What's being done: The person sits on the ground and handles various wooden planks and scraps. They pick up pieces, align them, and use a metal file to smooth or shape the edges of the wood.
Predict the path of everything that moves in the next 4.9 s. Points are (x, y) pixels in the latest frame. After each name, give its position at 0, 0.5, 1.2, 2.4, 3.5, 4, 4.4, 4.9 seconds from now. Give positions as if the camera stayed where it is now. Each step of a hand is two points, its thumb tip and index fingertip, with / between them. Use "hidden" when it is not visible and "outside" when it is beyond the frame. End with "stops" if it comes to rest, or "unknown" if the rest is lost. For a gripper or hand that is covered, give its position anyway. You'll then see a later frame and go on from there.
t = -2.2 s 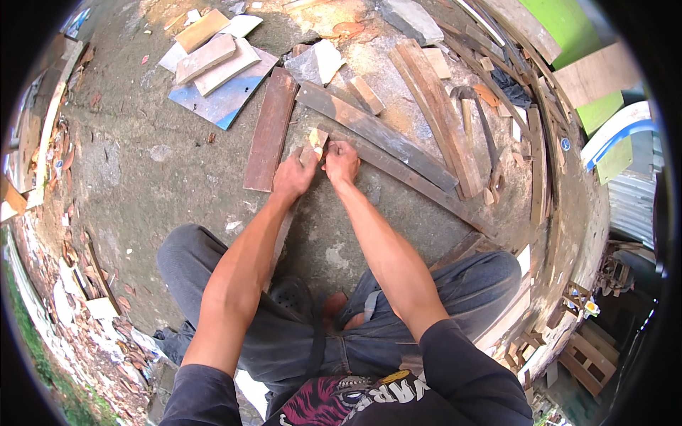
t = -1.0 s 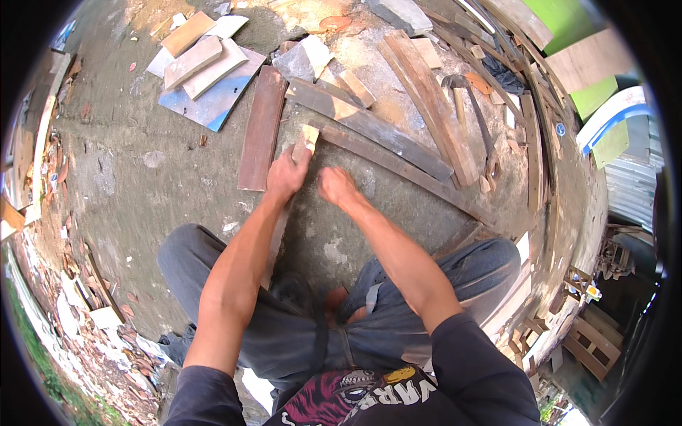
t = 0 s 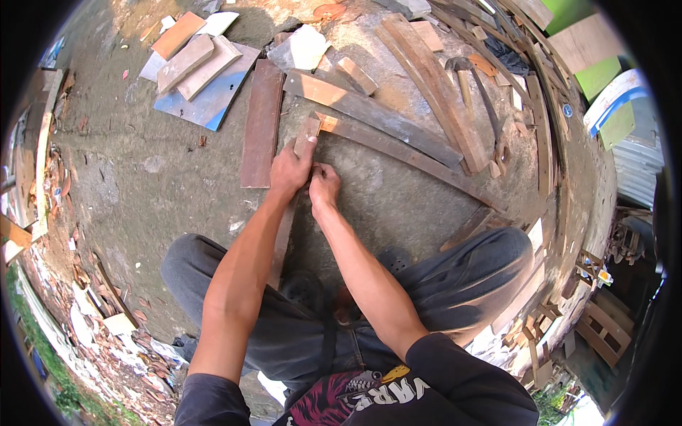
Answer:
thick grey-brown wooden beam: (289, 204) (292, 203) (296, 201) (291, 202) (291, 201) (285, 212) (258, 208) (275, 212)
left hand: (314, 140)/(290, 142) (312, 140)/(289, 142) (311, 140)/(287, 143) (311, 140)/(288, 141) (313, 141)/(293, 142) (305, 138)/(288, 139) (276, 131)/(262, 136) (287, 135)/(269, 141)
right hand: (316, 162)/(311, 164) (322, 138)/(319, 142) (320, 147)/(318, 151) (322, 173)/(323, 176) (318, 178)/(320, 183) (362, 197)/(361, 186) (458, 178)/(454, 159) (391, 134)/(397, 130)

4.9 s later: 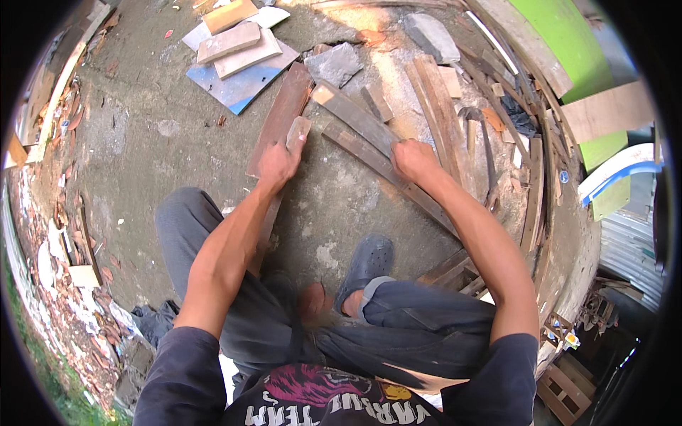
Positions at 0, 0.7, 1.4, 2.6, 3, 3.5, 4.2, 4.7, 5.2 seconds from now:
thick grey-brown wooden beam: (274, 202) (256, 192) (212, 188) stops
long dark brown wooden beam: (403, 183) (388, 172) (420, 171) (420, 113) (412, 131) (452, 174) (488, 128) (544, 62) (322, 122)
left hand: (300, 138)/(279, 140) (309, 147)/(302, 125) (385, 132)/(335, 100) outside outside outside outside unknown
right hand: (394, 160)/(400, 158) (357, 168)/(371, 151) (396, 160)/(399, 142) (314, 67)/(375, 59) (313, 116)/(365, 77) (321, 143)/(372, 53) (355, 123)/(385, 72) (495, 34)/(478, 20) (501, 55)/(492, 37)

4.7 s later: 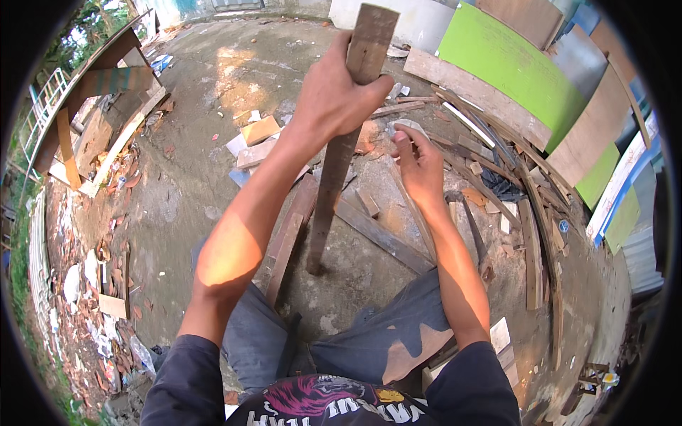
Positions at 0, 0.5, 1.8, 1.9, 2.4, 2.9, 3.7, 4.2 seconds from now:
long dark brown wooden beam: (338, 160) (302, 211) (291, 294) stops
small thin nail-like metal tool: hidden hidden (350, 245) (349, 247) (344, 257) stops
left hand: (386, 80)/(356, 47) (371, 159)/(360, 130) (333, 268)/(324, 255) stops
right hand: (401, 135)/(397, 127) (430, 144)/(423, 132) (344, 246)/(347, 246) (340, 250)/(344, 250) (337, 257)/(340, 256) stops

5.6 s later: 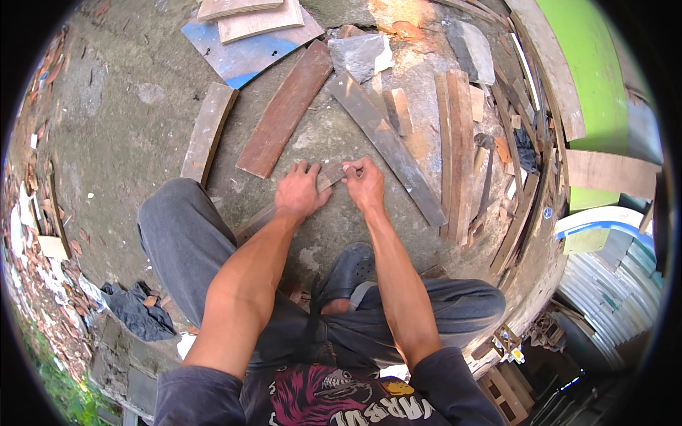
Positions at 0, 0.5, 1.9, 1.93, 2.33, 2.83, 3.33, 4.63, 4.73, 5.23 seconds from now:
small thin nail-like metal tool: (355, 171) (348, 176) (354, 173) (349, 178) (343, 177) (343, 177) (369, 165) hidden hidden hidden
right hand: (348, 166)/(350, 168) (339, 174)/(344, 172) (345, 172)/(349, 171) (343, 174)/(348, 173) (336, 175)/(341, 173) (337, 174)/(342, 172) (361, 158)/(363, 160) (342, 170)/(345, 167) (357, 165)/(359, 165) (421, 192)/(427, 190)

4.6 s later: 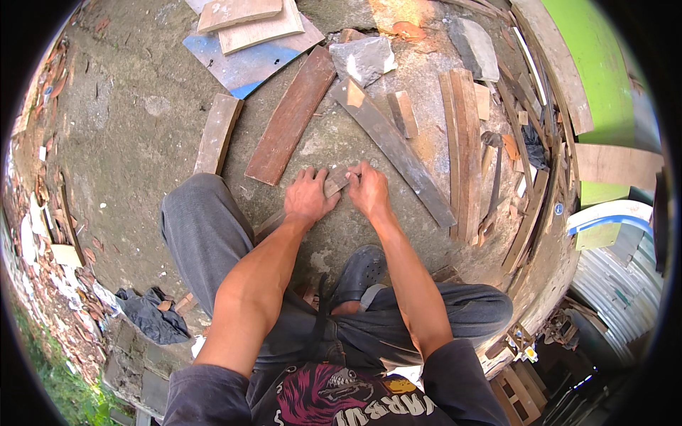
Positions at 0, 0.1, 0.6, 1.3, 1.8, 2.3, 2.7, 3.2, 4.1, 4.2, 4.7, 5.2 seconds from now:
long dark brown wooden beam: (271, 224) (271, 224) (270, 219) (261, 217) (253, 287) (285, 334) (301, 326) (303, 318) (306, 314) (307, 311) (309, 310) (312, 315)
small thin nail-like metal tool: hidden hidden hidden hidden (441, 204) (394, 299) (394, 328) (394, 304) (390, 296) (396, 285) (396, 297) (397, 284)
left hand: (336, 195)/(325, 173) (336, 196)/(325, 173) (334, 190)/(322, 172) (334, 181)/(314, 152) (333, 235)/(312, 182) (359, 322)/(335, 275) (358, 315)/(341, 271) (363, 302)/(346, 264) (363, 297)/(349, 261) (366, 299)/(349, 258) (363, 293)/(350, 259) (366, 298)/(352, 263)
right hand: (351, 174)/(354, 171) (366, 168)/(368, 168) (428, 196)/(434, 193) (459, 173)/(465, 166) (421, 218)/(420, 202) (393, 306)/(382, 293) (396, 335)/(388, 322) (393, 313)/(386, 300) (388, 302)/(386, 296) (390, 294)/(388, 291) (396, 307)/(388, 295) (395, 295)/(389, 289)

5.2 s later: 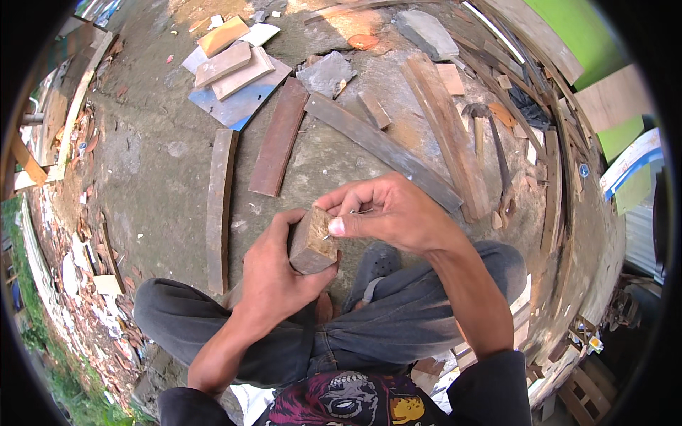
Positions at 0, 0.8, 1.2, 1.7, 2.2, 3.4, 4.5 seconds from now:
long dark brown wooden beam: (275, 271) (277, 272) (276, 267) (264, 248) (277, 211) (283, 221) (276, 237)
small thin nail-like metal tool: (340, 224) (338, 210) hidden hidden hidden hidden hidden
left hand: (331, 257)/(305, 218) (335, 262)/(306, 222) (337, 255)/(307, 216) (318, 201)/(284, 163) (314, 166)/(300, 135) (321, 187)/(301, 164) (327, 198)/(306, 179)
right hand: (335, 232)/(337, 233) (334, 211)/(340, 219) (340, 185)/(333, 191) (353, 200)/(359, 192) (390, 248)/(386, 237) (419, 280)/(419, 269) (394, 186)/(368, 177)

